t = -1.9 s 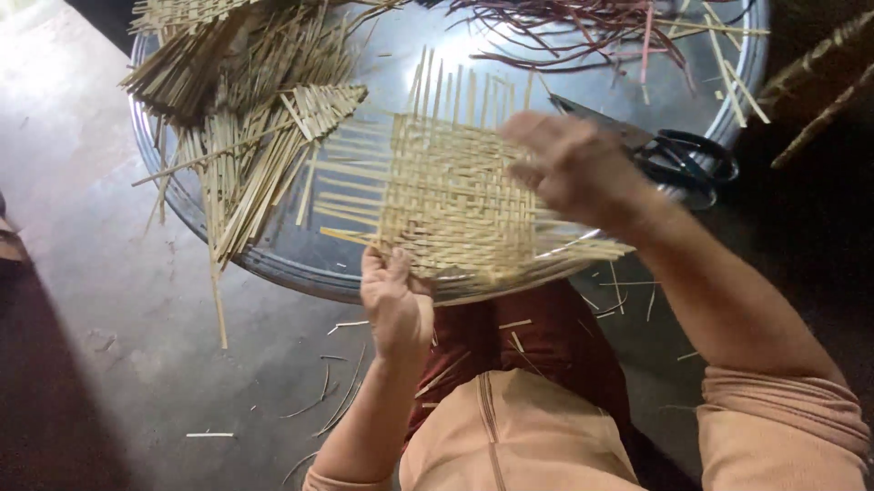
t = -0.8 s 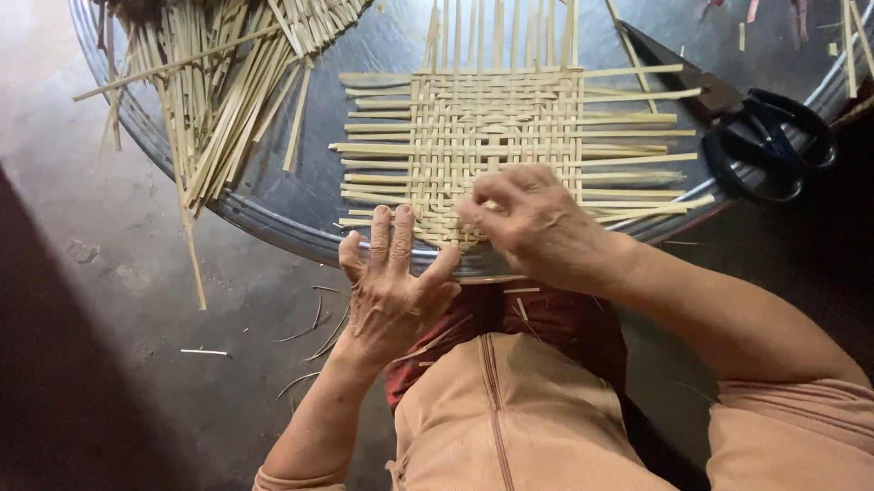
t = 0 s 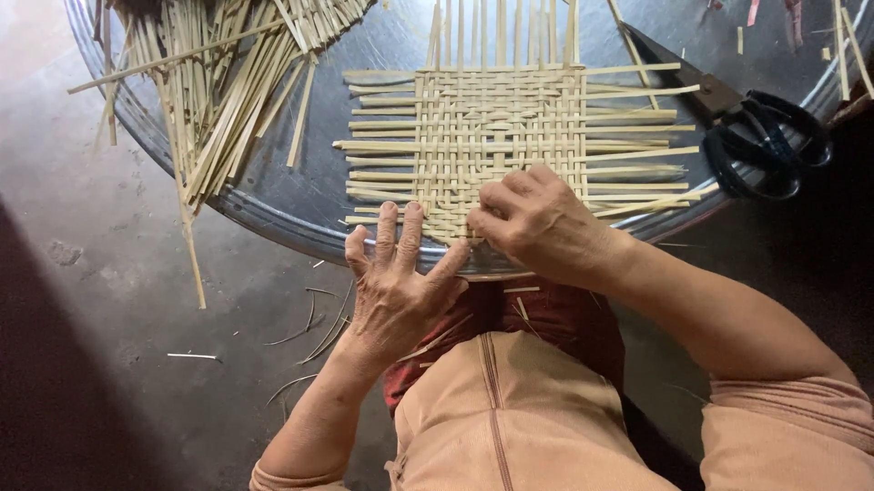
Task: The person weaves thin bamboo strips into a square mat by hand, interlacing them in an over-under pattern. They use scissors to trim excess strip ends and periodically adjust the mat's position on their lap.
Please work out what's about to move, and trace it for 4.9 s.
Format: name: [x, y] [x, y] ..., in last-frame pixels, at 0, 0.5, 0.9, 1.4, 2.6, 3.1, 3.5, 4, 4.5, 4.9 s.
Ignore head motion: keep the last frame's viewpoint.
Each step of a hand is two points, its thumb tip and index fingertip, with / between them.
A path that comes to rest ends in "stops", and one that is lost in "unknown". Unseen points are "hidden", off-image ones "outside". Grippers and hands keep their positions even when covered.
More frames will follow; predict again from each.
black-handled scissors: [733, 109] [733, 109] [733, 109] [738, 112] [737, 133] [744, 89] [812, 102] [611, 243] [592, 252] [591, 254]
left hand: [464, 277]/[465, 245] [463, 278]/[477, 242] [465, 281]/[473, 239] [463, 282]/[435, 236] [476, 266]/[460, 240] [455, 263]/[471, 266] [470, 253]/[482, 257] [471, 249]/[479, 258] [476, 256]/[489, 263] [472, 254]/[480, 260]
right hand: [484, 223]/[483, 219] [502, 229]/[478, 211] [482, 245]/[473, 236] [767, 138]/[797, 108] [745, 201]/[785, 160] [767, 148]/[791, 94] [787, 160]/[838, 134] [642, 294]/[668, 243] [614, 299]/[640, 242] [613, 295]/[641, 248]

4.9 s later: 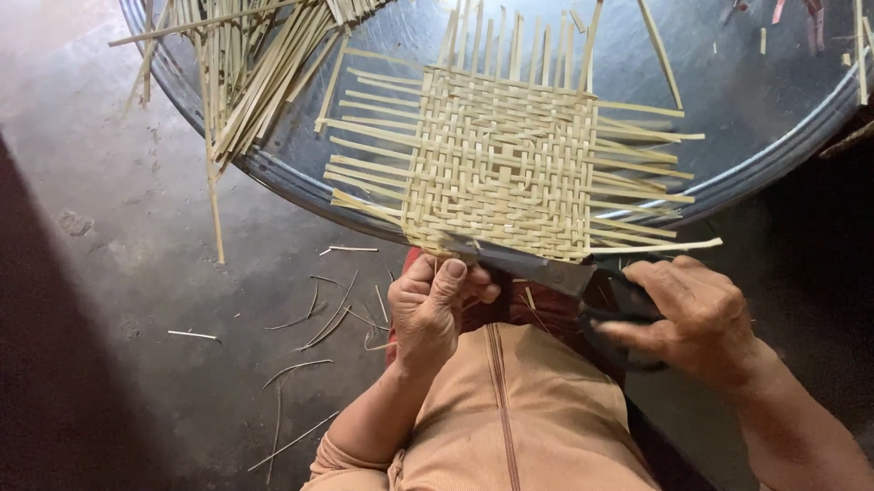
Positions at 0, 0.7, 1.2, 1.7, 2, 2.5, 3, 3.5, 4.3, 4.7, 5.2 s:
square woven bamboo mat: [503, 164] [516, 172] [479, 191] [496, 204] [496, 198] [503, 183] [502, 185] [496, 190] [497, 195] [494, 200] [495, 203]
black-handled scissors: [574, 280] [742, 158] [700, 88] [730, 61] stops
left hand: [459, 264]/[465, 272] [463, 322]/[458, 321] [377, 89]/[367, 89] [406, 94]/[401, 99] [431, 64]/[425, 64] [459, 39]/[443, 58] [454, 46]/[445, 58] [448, 43]/[441, 52] [447, 54]/[450, 43] [449, 59]/[444, 52] [449, 67]/[452, 55]
right hand: [599, 324]/[632, 277] [726, 194]/[766, 203] [691, 123]/[742, 121] [607, 119]/[607, 73] [534, 117]/[509, 78] [529, 94]/[532, 63] [527, 103]/[530, 65] [506, 15]/outside [483, 55]/[491, 60] [479, 80]/[487, 80] [485, 72]/[491, 76]

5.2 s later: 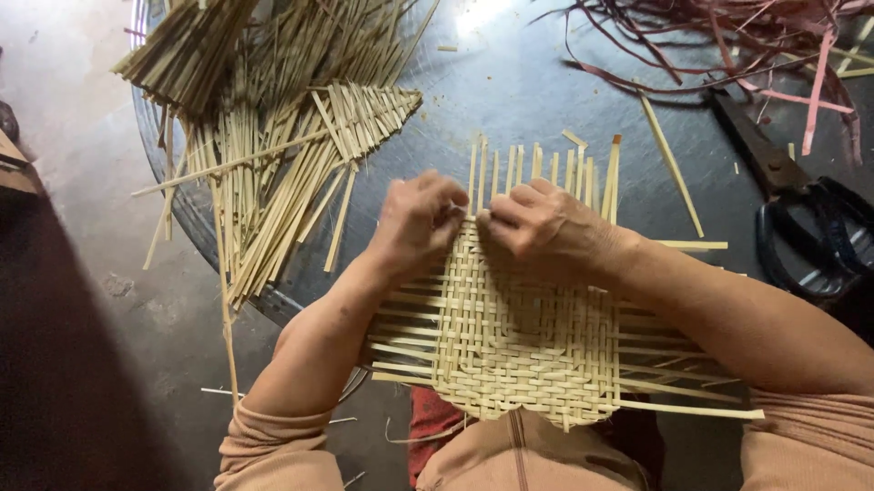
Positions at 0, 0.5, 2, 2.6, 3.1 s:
square woven bamboo mat: [527, 321] [529, 314] [532, 332] [530, 318] [536, 299]
left hand: [463, 213]/[464, 204] [463, 198]/[462, 202] [484, 299]/[469, 229] [483, 238]/[480, 233] [503, 190]/[493, 200]
right hand: [493, 227]/[501, 225] [478, 125]/[483, 119] [519, 245]/[526, 242] [518, 216]/[519, 211] [531, 128]/[523, 116]

